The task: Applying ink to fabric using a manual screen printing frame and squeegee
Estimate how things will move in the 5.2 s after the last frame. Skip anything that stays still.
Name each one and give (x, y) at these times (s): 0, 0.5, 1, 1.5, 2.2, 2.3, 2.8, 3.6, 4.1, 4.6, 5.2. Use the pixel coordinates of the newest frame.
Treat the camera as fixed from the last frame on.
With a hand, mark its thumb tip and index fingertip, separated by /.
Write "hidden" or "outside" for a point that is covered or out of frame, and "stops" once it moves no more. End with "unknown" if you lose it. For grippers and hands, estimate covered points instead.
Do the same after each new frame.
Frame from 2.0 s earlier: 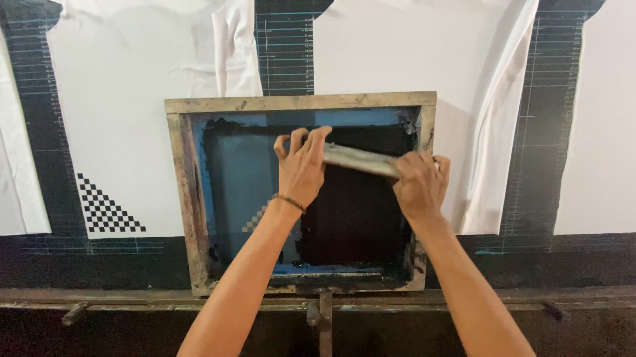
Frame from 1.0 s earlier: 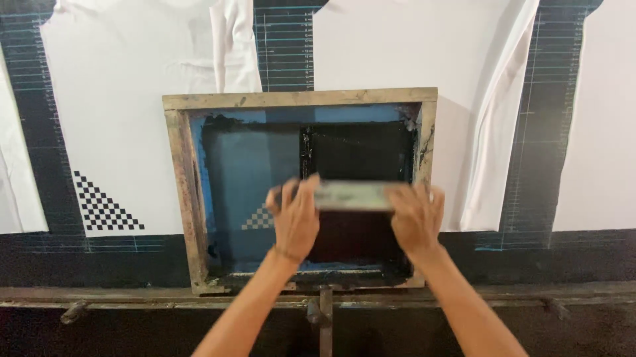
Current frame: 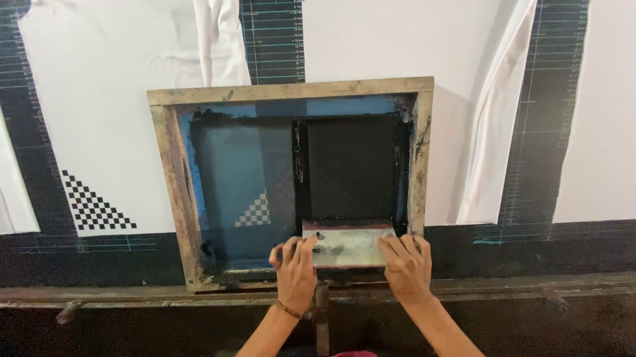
wooden screen printing frame: (296, 188) (296, 188) (296, 188) (309, 211) (309, 197) (309, 195) (303, 192) (308, 180) (325, 160) (331, 150) (329, 161)
metal squeegee: (349, 245) (352, 266) (360, 291) (360, 291) (371, 290) (371, 290) (371, 285) (372, 280) (376, 271) (376, 267) (375, 277)
left hand: (296, 256)/(315, 240) (308, 271)/(320, 257) (258, 273)/(235, 260) (208, 263)/(191, 261) (206, 258)/(183, 256) (207, 258)/(184, 256) (206, 261)/(179, 260) (202, 262)/(173, 258) (200, 259)/(176, 254) (196, 258)/(176, 253) (194, 263)/(169, 255)
right hand: (394, 244)/(378, 238) (389, 262)/(380, 257) (387, 275)/(400, 256) (452, 255)/(443, 242) (466, 248)/(452, 236) (467, 247)/(452, 235) (465, 241)/(451, 230) (472, 245)/(454, 231) (477, 248)/(458, 234) (476, 247)/(457, 234) (470, 244)/(459, 229)

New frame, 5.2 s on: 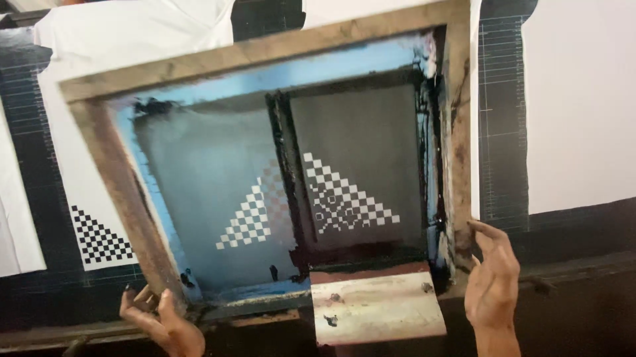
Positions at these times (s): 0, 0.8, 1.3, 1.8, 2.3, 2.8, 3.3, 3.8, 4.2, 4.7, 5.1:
wooden screen printing frame: (286, 175) (330, 202) (354, 199) (357, 194) (361, 200) (349, 202) (361, 203) (366, 211) (357, 213) (353, 200) (356, 195)
metal squeegee: (377, 303) (400, 314) (422, 301) (425, 288) (429, 295) (415, 297) (429, 304) (439, 314) (429, 313) stops
left hand: (164, 297)/(132, 290) (190, 296)/(157, 290) (231, 293)/(201, 285) (243, 293)/(213, 286) (306, 302)/(303, 284) (328, 327)/(313, 301) (336, 335)/(324, 316) (333, 328)/(331, 296) (338, 331)/(332, 303) (327, 324)/(313, 295) (328, 327)/(313, 311)
right hand: (489, 242)/(474, 224) (468, 263)/(508, 235) (493, 234)/(516, 217) (509, 213)/(504, 202) (502, 228)/(509, 220) (461, 246)/(461, 231) (429, 269)/(419, 259) (379, 305)/(372, 286) (339, 329)/(331, 296) (464, 260)/(460, 221) (498, 258)/(504, 229)

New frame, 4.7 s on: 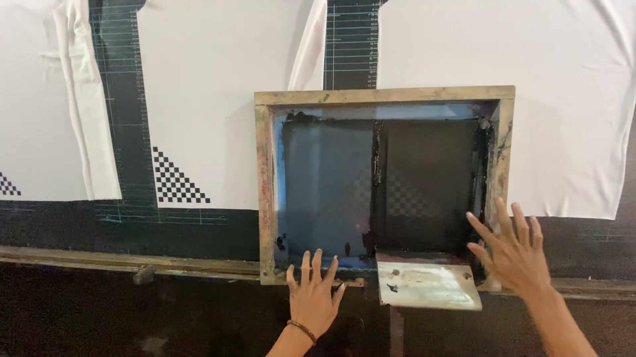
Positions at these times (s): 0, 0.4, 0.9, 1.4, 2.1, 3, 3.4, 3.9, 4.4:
wooden screen printing frame: (383, 188) (385, 186) (380, 191) (371, 198) (397, 185) (381, 186) (381, 166) (382, 160) (381, 160)
metal squeegee: (427, 283) (427, 283) (427, 283) (427, 283) (427, 283) (433, 274) (432, 262) stops
left hand: (345, 285)/(336, 260) (344, 289)/(332, 275) (332, 289)/(325, 286) (333, 275)/(329, 259) (366, 283)/(355, 276) (289, 235)/(276, 230) (272, 230)/(263, 227) (270, 227)/(263, 224) (270, 223)/(262, 219)
right hand: (470, 248)/(470, 214) (499, 254)/(507, 229) (496, 270)/(507, 245) (472, 257)/(472, 237) (512, 258)/(514, 254) (523, 246)/(508, 235) (538, 246)/(521, 236) (540, 242)/(519, 234) (540, 247)/(520, 237)

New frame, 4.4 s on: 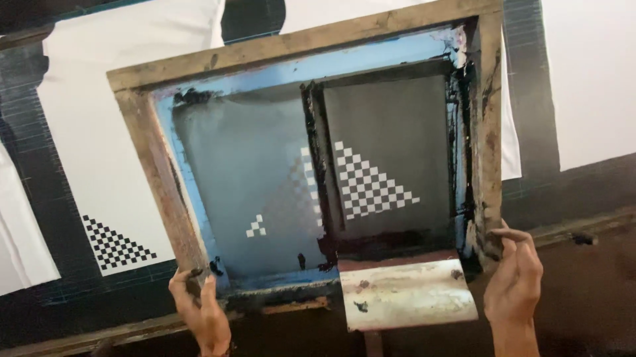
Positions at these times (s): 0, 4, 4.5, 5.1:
wooden screen printing frame: (326, 169) (339, 183) (344, 157) (352, 119)
metal squeegee: (406, 292) (435, 316) (440, 269) (449, 200)
right hand: (529, 246)/(502, 231) (594, 286)/(548, 279) (561, 201)/(525, 205) (535, 140)/(508, 149)

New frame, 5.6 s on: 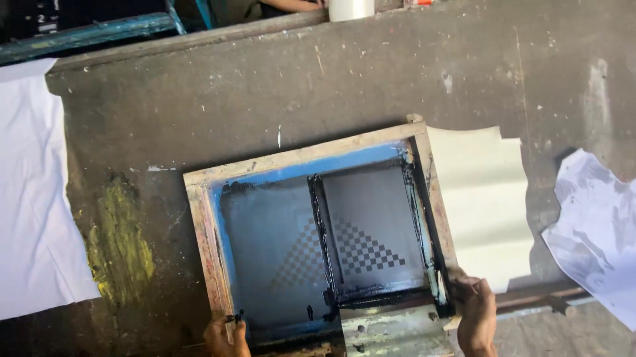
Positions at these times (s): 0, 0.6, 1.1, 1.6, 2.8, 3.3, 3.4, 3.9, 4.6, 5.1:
wooden screen printing frame: (323, 243) (325, 254) (325, 254) (325, 254) (325, 254) (325, 254) (325, 254) (325, 254) (344, 227) (406, 179)
metal squeegee: (396, 331) (391, 338) (391, 338) (391, 338) (391, 338) (391, 338) (391, 338) (391, 338) (419, 323) (478, 295)
left hand: (241, 320)/(232, 321) (278, 312)/(265, 299) (369, 244)/(359, 210) (368, 253)/(363, 229) (366, 252)/(347, 238) (363, 239)/(352, 211) (366, 242)/(357, 214) (270, 287)/(251, 276) (242, 280)/(219, 278) (265, 245)/(242, 236)
right hand: (484, 281)/(462, 282) (452, 285)/(451, 280) (407, 265)/(411, 258) (373, 244)/(366, 222) (367, 255)/(373, 220) (394, 256)/(400, 232) (400, 260)/(407, 236) (451, 279)/(461, 259) (494, 273)/(482, 257) (580, 272)/(560, 245)

